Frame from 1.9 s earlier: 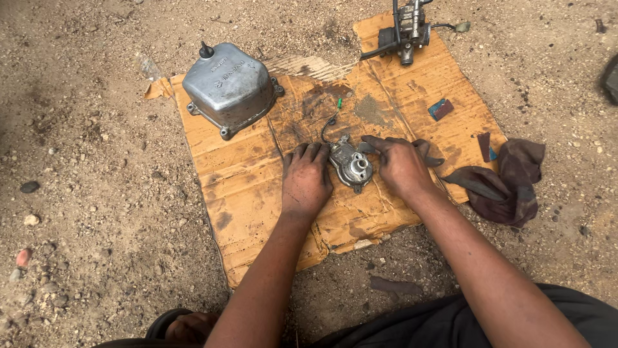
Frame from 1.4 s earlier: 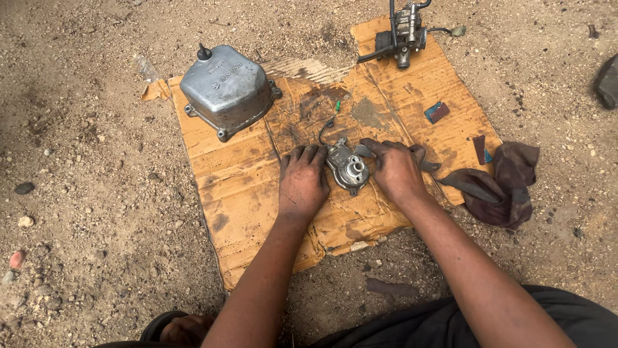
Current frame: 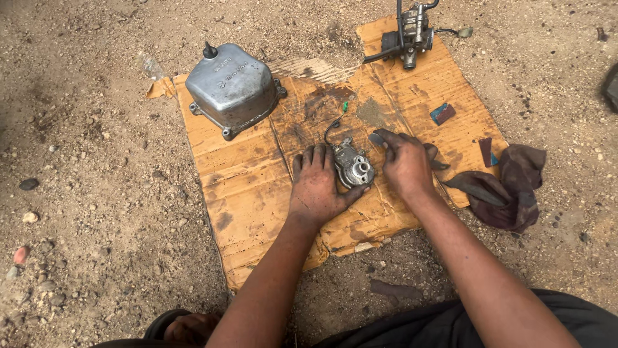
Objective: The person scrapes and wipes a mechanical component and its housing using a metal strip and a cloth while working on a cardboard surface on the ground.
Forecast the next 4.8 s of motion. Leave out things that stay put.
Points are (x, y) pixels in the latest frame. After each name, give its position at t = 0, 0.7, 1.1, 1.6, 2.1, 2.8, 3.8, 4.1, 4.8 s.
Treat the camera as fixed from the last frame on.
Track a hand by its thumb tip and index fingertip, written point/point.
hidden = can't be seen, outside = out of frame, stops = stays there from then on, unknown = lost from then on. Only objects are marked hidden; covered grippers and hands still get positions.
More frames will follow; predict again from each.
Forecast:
small metal engine housing with green-tipped wire: (352, 166) (358, 174) (362, 175) (349, 137) (348, 140) (342, 136) (363, 149) (359, 139) (340, 147)
flat metal strip: (408, 153) (397, 146) (407, 145) (424, 113) (388, 141) (396, 155) (389, 163) (386, 165) (389, 160)
left hand: (368, 190)/(327, 146) (371, 205)/(338, 153) (374, 204)/(335, 152) (331, 129)/(345, 164) (327, 134)/(347, 146) (313, 121)/(341, 129) (359, 127)/(354, 149) (342, 116)/(344, 152) (318, 130)/(321, 144)
right hand: (384, 151)/(373, 138) (385, 175)/(357, 160) (387, 170)/(369, 153) (410, 105)/(397, 100) (392, 113)/(366, 122) (366, 153)/(372, 130) (368, 156)/(366, 147) (363, 147)/(366, 147) (376, 164)/(349, 155)

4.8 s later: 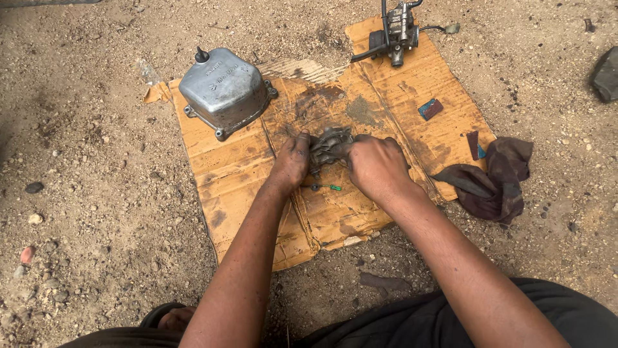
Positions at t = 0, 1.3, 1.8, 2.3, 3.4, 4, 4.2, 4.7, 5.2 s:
small metal engine housing with green-tipped wire: (329, 147) (339, 149) (338, 146) (335, 144) (326, 156) (339, 163) stops
flat metal strip: (375, 158) (364, 175) (385, 160) (417, 135) (390, 149) (374, 169) (372, 169) (373, 168) (374, 159)
left hand: (306, 131)/(311, 145) (317, 137)/(320, 151) (323, 134)/(319, 146) (330, 137)/(324, 142) (297, 140)/(301, 159) (316, 144)/(314, 160) (318, 147)/(315, 161) (324, 151)/(322, 168) (320, 153)/(321, 165)
right hand: (362, 163)/(336, 155) (355, 175)/(354, 168) (370, 167)/(357, 154) (398, 132)/(392, 119) (372, 153)/(365, 148) (349, 178)/(354, 173) (364, 175)/(359, 173) (361, 173)/(356, 170) (366, 175)/(345, 166)

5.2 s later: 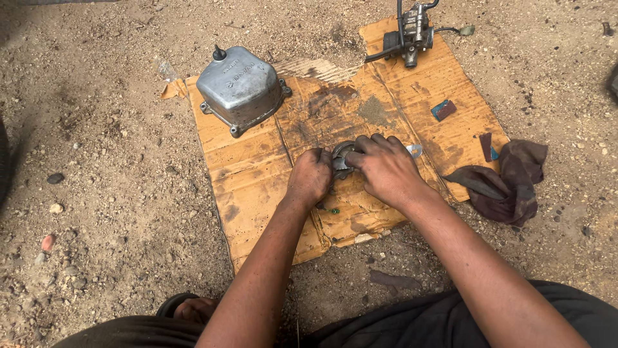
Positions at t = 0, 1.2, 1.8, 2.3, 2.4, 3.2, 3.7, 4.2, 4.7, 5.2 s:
small metal engine housing with green-tipped wire: (342, 159) (343, 145) (295, 158) (348, 163) (350, 162) (358, 160) stops
flat metal strip: (380, 157) (427, 161) (428, 178) (419, 162) (422, 164) (413, 169) (410, 185) (393, 181) (396, 184) (412, 177)
left hand: (326, 149)/(326, 162) (316, 134)/(325, 142) (280, 158)/(290, 158) (334, 159)/(332, 163) (342, 162)/(332, 161) (361, 179)/(347, 151) (358, 184)/(341, 159) stops
right hand: (371, 173)/(351, 163) (401, 161)/(400, 135) (378, 205)/(379, 203) (416, 168)/(422, 156) (411, 166)/(422, 154) (408, 163)/(411, 158) (389, 171)/(390, 167) (377, 184)/(378, 180) (378, 185)/(379, 179) (383, 179)/(384, 175)

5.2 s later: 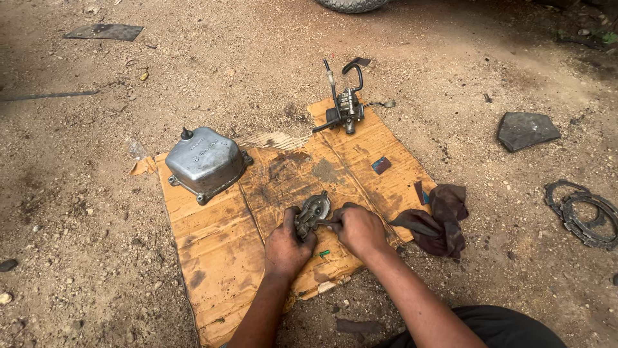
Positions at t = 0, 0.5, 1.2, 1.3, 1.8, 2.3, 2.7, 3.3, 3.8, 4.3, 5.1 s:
flat metal strip: (356, 223) (346, 226) (362, 218) (362, 218) (347, 225) (358, 222) (346, 231) (354, 226) (364, 207) (357, 222) (360, 219)
left hand: (311, 233)/(297, 211) (311, 234)/(302, 208) (311, 233)/(299, 207) (311, 232)/(299, 206) (311, 231)/(299, 205) (311, 232)/(299, 205) (310, 231)/(299, 204) (312, 232)/(300, 205) (302, 224)/(289, 204) stops
right hand: (333, 228)/(334, 225) (324, 227)/(329, 226) (339, 218)/(344, 219) (341, 220)/(344, 222) (334, 229)/(336, 224) (337, 222)/(340, 225) (335, 231)/(337, 229) (336, 227)/(336, 223) (345, 208)/(350, 206) (338, 225)/(344, 221) (336, 225)/(343, 222)

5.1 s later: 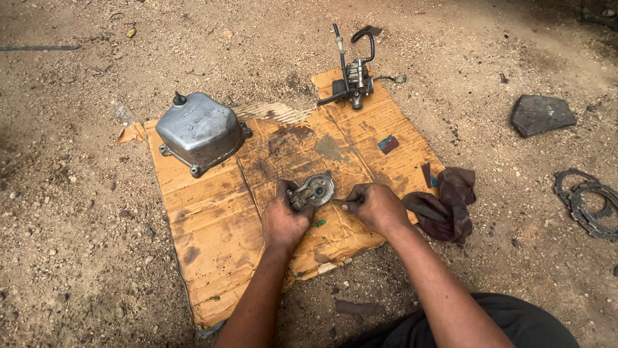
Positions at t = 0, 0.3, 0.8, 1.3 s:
flat metal strip: (367, 204) (370, 196) (349, 216) (359, 206)
right hand: (341, 210)/(348, 206) (347, 201)/(352, 198) (331, 216)/(333, 216) (333, 210)/(336, 211)

